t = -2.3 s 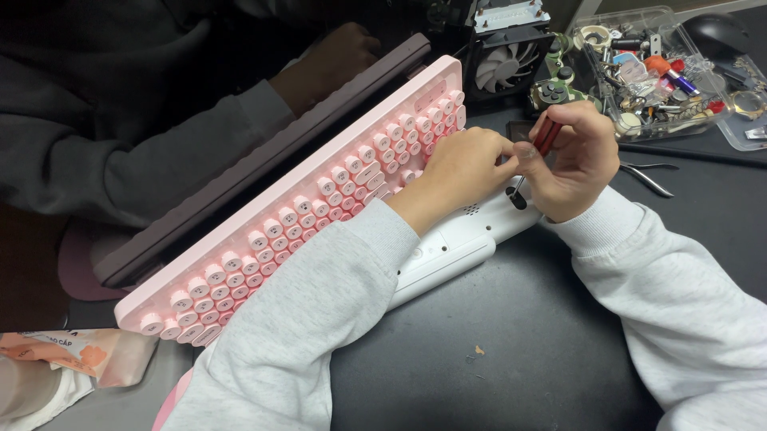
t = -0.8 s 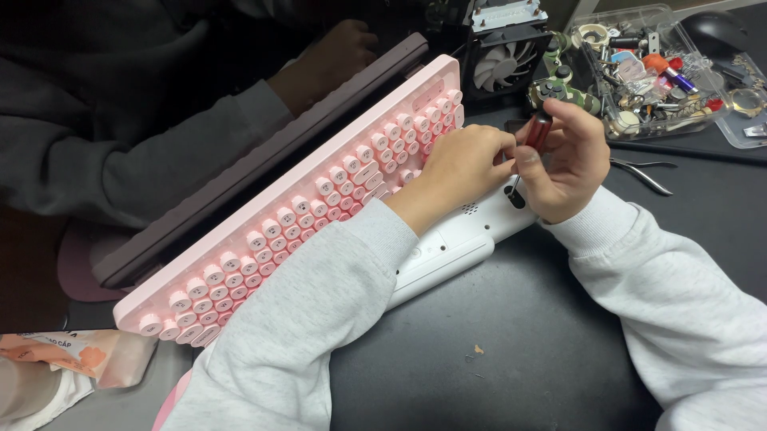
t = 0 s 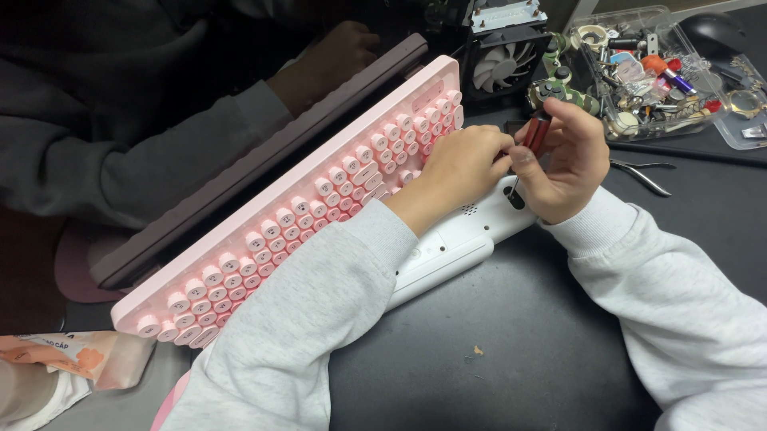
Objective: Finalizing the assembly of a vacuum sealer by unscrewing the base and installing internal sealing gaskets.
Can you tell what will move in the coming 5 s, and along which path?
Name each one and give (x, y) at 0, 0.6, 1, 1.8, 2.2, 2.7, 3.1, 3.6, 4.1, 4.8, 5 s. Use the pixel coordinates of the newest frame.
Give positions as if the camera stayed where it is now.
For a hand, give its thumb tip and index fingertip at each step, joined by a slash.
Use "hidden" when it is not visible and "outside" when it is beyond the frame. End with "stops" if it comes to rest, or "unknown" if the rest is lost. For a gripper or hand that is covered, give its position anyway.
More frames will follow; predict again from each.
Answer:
red-handled screwdriver: (532, 145) (540, 150) (538, 150) (547, 153) (539, 149) (525, 144) (526, 132) (502, 155) (463, 225) (558, 186) (547, 180)
white vacuum sealer: (424, 254) (424, 255) (425, 255) (424, 255) (424, 255) (424, 256) (422, 256) (423, 255) (434, 255) (460, 258) (462, 256)
left hand: (510, 156)/(507, 165) (508, 155)/(511, 154) (506, 154)/(512, 152) (503, 154)/(512, 153) (505, 153)/(510, 153) (510, 150)/(509, 157) (513, 158)/(504, 167) (502, 168)/(484, 180) (500, 178)/(494, 179) (454, 207)/(475, 220) (426, 242)/(442, 243)
right hand: (517, 143)/(552, 99) (548, 148)/(553, 111) (518, 142)/(556, 103) (525, 142)/(559, 116) (544, 148)/(550, 117) (510, 143)/(520, 113) (508, 130)/(522, 96) (496, 158)/(491, 139) (457, 234)/(438, 234) (573, 194)/(580, 178) (560, 184)/(563, 169)

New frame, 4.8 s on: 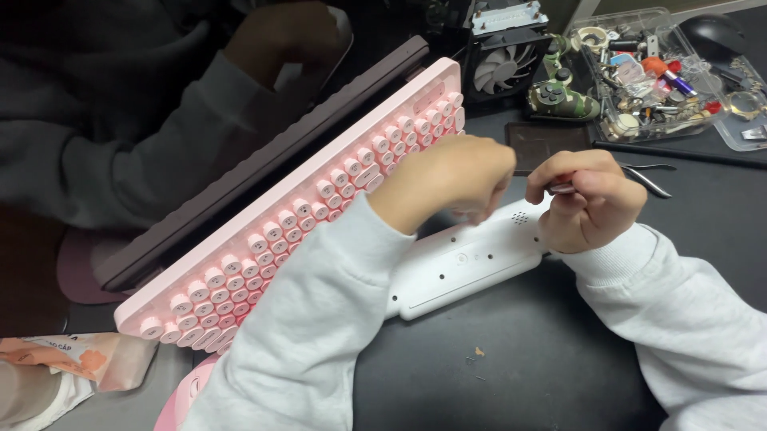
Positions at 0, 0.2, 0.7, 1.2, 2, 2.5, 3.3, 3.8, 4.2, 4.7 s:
red-handled screwdriver: (560, 188) (549, 182) (546, 176) (537, 182) (537, 175) (542, 178) (539, 178) (537, 165) (527, 165) (517, 174)
left hand: (456, 208)/(477, 221) (427, 242)/(443, 243) (442, 236)/(453, 245) (436, 241)/(458, 243) (441, 239)/(467, 237) (445, 234)/(474, 232) (446, 239)/(464, 221) (448, 242)/(462, 221) stops
right hand: (575, 195)/(582, 180) (562, 186)/(565, 170) (571, 173)/(561, 162) (547, 190)/(549, 165) (546, 186)/(545, 162) (547, 188)/(547, 161) (552, 193)/(556, 157) (564, 172)/(575, 126) (553, 162)/(561, 120) (541, 175)/(548, 132)

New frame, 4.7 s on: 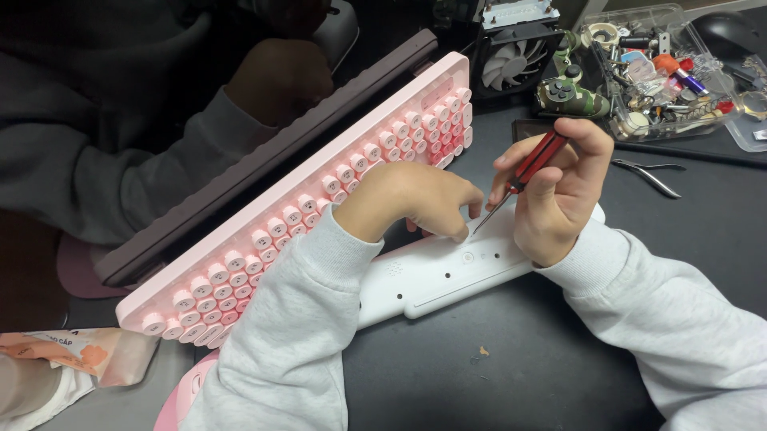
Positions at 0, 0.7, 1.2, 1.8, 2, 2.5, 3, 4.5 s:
red-handled screwdriver: (526, 172) (520, 174) (501, 185) (499, 188) (499, 188) (490, 196) (485, 194) (485, 201)
right hand: (552, 173)/(559, 130) (541, 179)/(553, 133) (508, 199)/(530, 143) (513, 199)/(526, 147) (512, 200)/(525, 148) (491, 212)/(513, 161) (486, 202)/(495, 161) (483, 203)/(497, 165)

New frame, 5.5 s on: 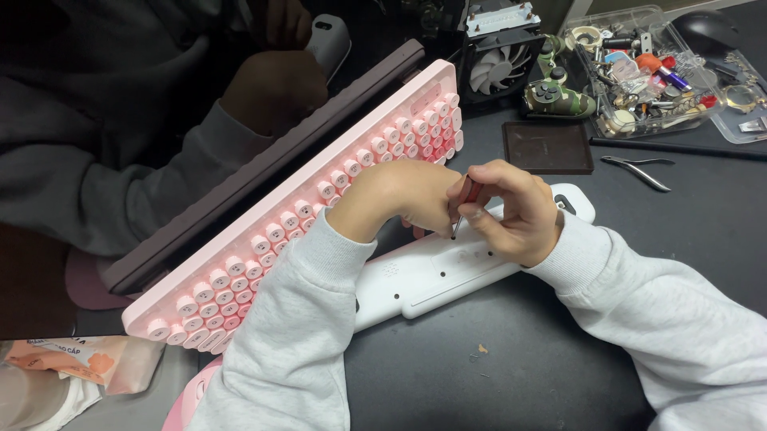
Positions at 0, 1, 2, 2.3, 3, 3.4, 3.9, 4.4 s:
right hand: (462, 204)/(471, 170) (463, 203)/(471, 164) (459, 206)/(472, 171) (460, 207)/(488, 174) (458, 204)/(488, 171) (472, 205)/(479, 169) stops

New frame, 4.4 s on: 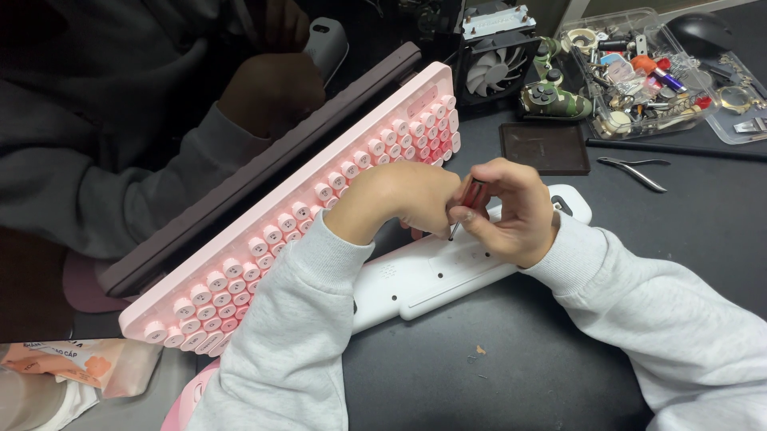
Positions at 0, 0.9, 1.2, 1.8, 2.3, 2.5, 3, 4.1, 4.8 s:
red-handled screwdriver: (469, 200) (469, 199) (476, 198) (475, 203) (487, 195) (533, 147) (573, 132) (562, 150) (562, 150)
white vacuum sealer: (459, 259) (459, 259) (460, 259) (460, 258) (459, 258) (459, 257) (462, 262) (473, 267) (502, 264)
left hand: (440, 237)/(449, 225) (445, 239)/(451, 225) (438, 236)/(445, 224) (439, 239)/(446, 226) (437, 235)/(446, 226) (441, 237)/(425, 230) (461, 265)/(434, 250) (490, 305)/(476, 243) (472, 314)/(454, 255)
right hand: (455, 207)/(477, 170) (469, 207)/(482, 174) (459, 204)/(490, 172) (457, 213)/(489, 181) (470, 202)/(513, 170) (517, 156)/(576, 130) (568, 138)/(595, 137) (545, 278)/(545, 242) (580, 280)/(562, 230)

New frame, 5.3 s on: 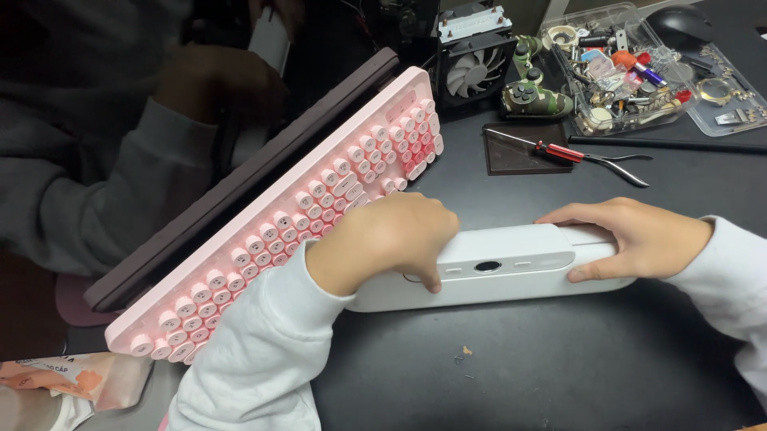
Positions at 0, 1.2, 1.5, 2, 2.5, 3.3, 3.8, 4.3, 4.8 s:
white vacuum sealer: (491, 266) (487, 240) (478, 232) (480, 232) (484, 231) (474, 229) (473, 228) (477, 228) (469, 226)
long black gasket strip: (681, 144) (681, 144) (681, 144) (666, 139) (702, 45) (531, 231) (527, 235) (512, 299) (497, 247)
left hand: (433, 292)/(423, 254) (420, 289)/(429, 225) (376, 222)/(368, 220) (348, 213)/(338, 205) (358, 215)/(344, 210) (337, 210)/(347, 210) (340, 210)/(342, 201) stops
right hand: (573, 280)/(539, 227) (571, 247)/(541, 198) (621, 139)/(595, 131) (654, 140)/(653, 129) (703, 71)/(697, 54) (529, 235)/(502, 229) (540, 228)/(517, 235) (486, 324)/(473, 315) (476, 254)/(467, 246)

